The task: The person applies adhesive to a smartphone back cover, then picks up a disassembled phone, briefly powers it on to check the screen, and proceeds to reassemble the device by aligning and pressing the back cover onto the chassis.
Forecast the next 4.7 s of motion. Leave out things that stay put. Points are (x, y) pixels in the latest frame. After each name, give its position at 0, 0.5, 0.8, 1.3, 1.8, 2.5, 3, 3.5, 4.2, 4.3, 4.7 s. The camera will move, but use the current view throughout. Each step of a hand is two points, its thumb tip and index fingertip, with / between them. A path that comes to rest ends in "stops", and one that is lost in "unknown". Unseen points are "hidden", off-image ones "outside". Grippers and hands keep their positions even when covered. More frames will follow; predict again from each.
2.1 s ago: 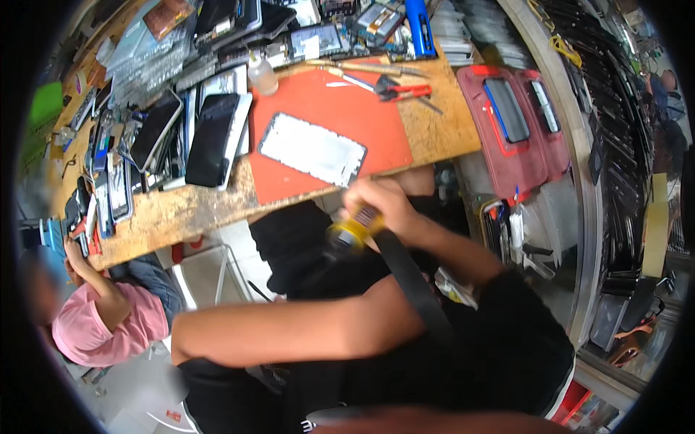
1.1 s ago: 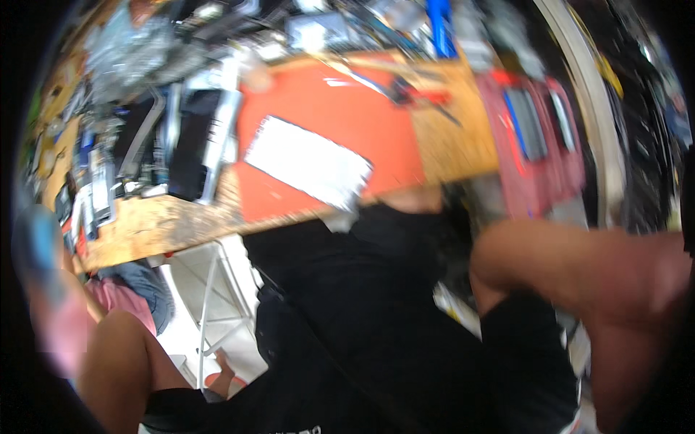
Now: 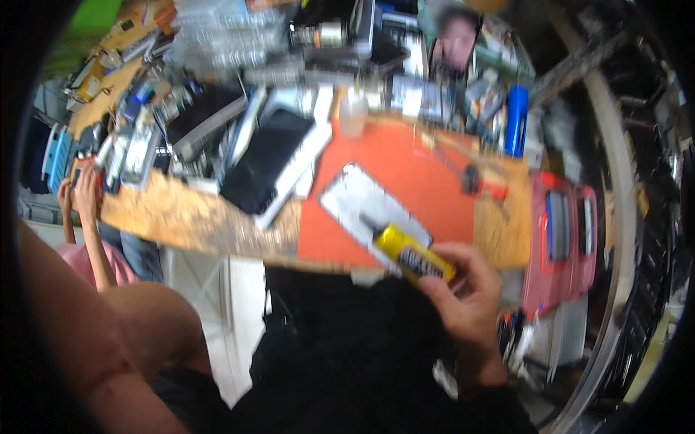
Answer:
yellow glue tube: (413, 256) hidden hidden hidden hidden (401, 319) (394, 398) (387, 380) (378, 359) (372, 357) (442, 295)
left hand: (368, 388)/(392, 351) (396, 358)/(417, 321) (435, 348)/(453, 321) (398, 400)/(424, 379) (324, 426)/(354, 413) (355, 326)/(361, 295) (264, 345)/(273, 339) outside/(362, 399) (305, 315)/(299, 306) (307, 303)/(305, 294) (400, 325)/(410, 281)

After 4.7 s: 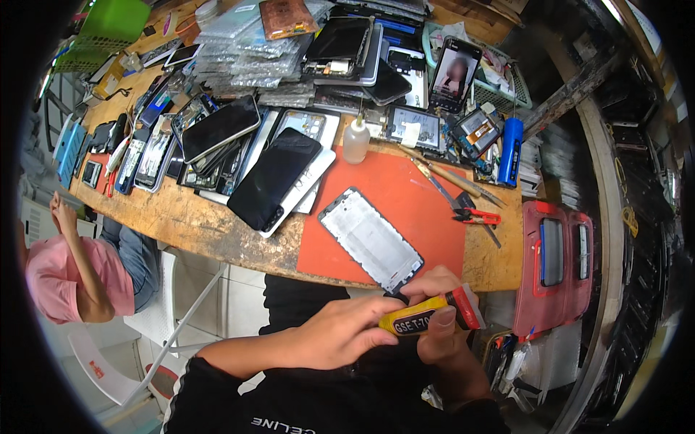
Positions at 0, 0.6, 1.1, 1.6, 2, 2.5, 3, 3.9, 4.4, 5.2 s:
yellow glue tube: (426, 315) (391, 328) (397, 308) (440, 221) (419, 211) (415, 210) (412, 207) (415, 205) stops
left hand: (387, 342)/(397, 302) (338, 313)/(339, 315) (320, 291)/(330, 301) (321, 262)/(321, 248) (346, 292)/(336, 274) (346, 293)/(336, 278) (344, 288)/(335, 275) (283, 248)/(289, 235) (507, 408)/(526, 417) (466, 433)/outside
right hand: (440, 318)/(410, 293) (357, 339)/(353, 299) (361, 325)/(362, 284) (431, 209)/(422, 203) (394, 194)/(393, 196) (393, 194)/(394, 198) (386, 191)/(386, 197) (394, 187)/(392, 192) (399, 184)/(397, 190) (394, 185)/(391, 190)

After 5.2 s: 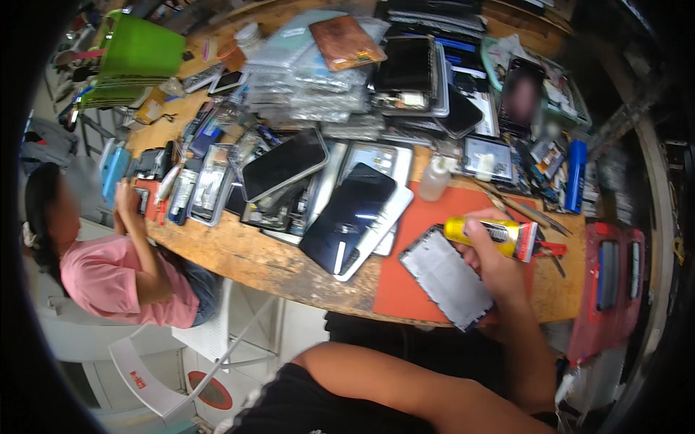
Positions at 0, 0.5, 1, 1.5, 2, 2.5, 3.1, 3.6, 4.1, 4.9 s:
yellow glue tube: (489, 234) (494, 236) (482, 242) (476, 246) (475, 250) (466, 272) (470, 268) (462, 280) (458, 280) (455, 282)
left hand: outside (370, 319)/(391, 306) (395, 317)/(412, 294) (394, 318)/(413, 294) (395, 318)/(414, 294) (395, 317)/(414, 294) (395, 318)/(415, 294) (402, 315)/(417, 289) stops
right hand: (468, 219)/(463, 222) (471, 221)/(468, 220) (458, 230)/(456, 227) (452, 238)/(449, 233) (451, 240)/(449, 236) (445, 256)/(446, 245) (440, 258)/(446, 246) (437, 272)/(446, 250) (432, 270)/(440, 250) (429, 273)/(436, 254)

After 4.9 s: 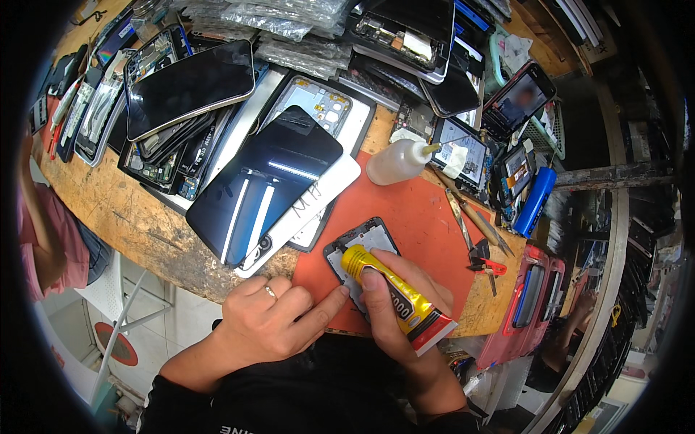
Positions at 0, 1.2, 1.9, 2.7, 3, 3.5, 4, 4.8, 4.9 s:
yellow glue tube: (394, 296) (389, 302) (392, 310) (398, 322) (399, 319) (396, 314) (401, 324) (407, 333) (407, 334)
small black glue cap with pin: hidden hidden hidden (236, 311) hidden hidden hidden (286, 310) (286, 308)
left hand: (314, 313)/(342, 290) (316, 312)/(341, 291) (310, 316)/(334, 295) (263, 306)/(270, 317) (269, 316)/(265, 311) (295, 324)/(277, 309) (287, 295)/(286, 305) (291, 309)/(284, 293) (291, 306)/(284, 292)
right hand: (362, 278)/(374, 255) (355, 285)/(365, 264) (358, 293)/(368, 270) (372, 304)/(373, 280) (372, 301)/(374, 278) (364, 298)/(373, 276) (370, 308)/(379, 287) (377, 317)/(386, 298) (377, 318)/(386, 299)

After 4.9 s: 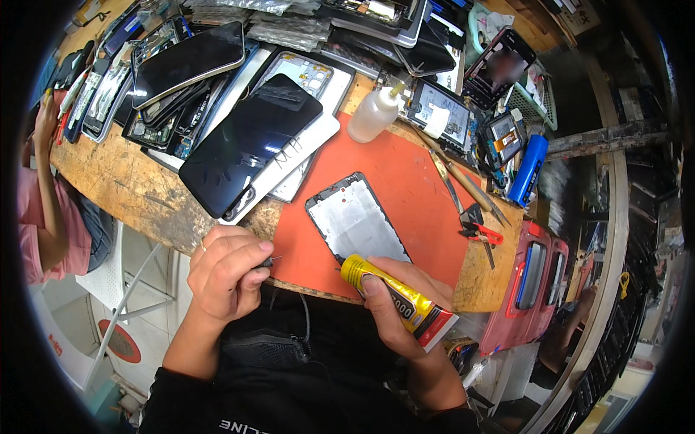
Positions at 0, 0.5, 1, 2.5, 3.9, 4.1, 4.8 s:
yellow glue tube: (395, 299) (398, 307) (398, 306) (406, 316) (406, 321) (407, 322) (414, 331)
left hand: (272, 262)/(264, 246) (269, 254)/(264, 242) (271, 251)/(266, 240) (272, 249)/(268, 237) (273, 241)/(275, 237) stops
right hand: (363, 282)/(372, 261) (368, 291)/(376, 270) (368, 289)/(376, 268) (375, 301)/(383, 280) (378, 307)/(385, 286) (380, 307)/(385, 285) (385, 318)/(393, 296)

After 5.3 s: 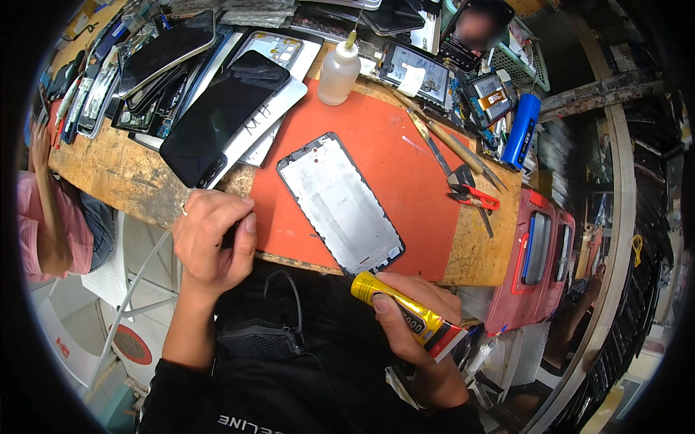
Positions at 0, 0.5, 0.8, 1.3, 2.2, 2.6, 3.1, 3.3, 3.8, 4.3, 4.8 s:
yellow glue tube: (406, 314) (413, 321) (409, 316) (402, 308) (412, 322) (414, 326) (416, 326) (413, 326) (422, 326) (425, 321) (431, 318)
right hand: (375, 299)/(380, 274) (385, 308)/(388, 282) (379, 304)/(385, 279) (371, 295)/(377, 269) (381, 310)/(387, 285) (383, 315)/(390, 289) (385, 315)/(393, 289) (383, 313)/(390, 287) (392, 313)/(400, 288) (395, 309)/(403, 285) (402, 305)/(410, 280)

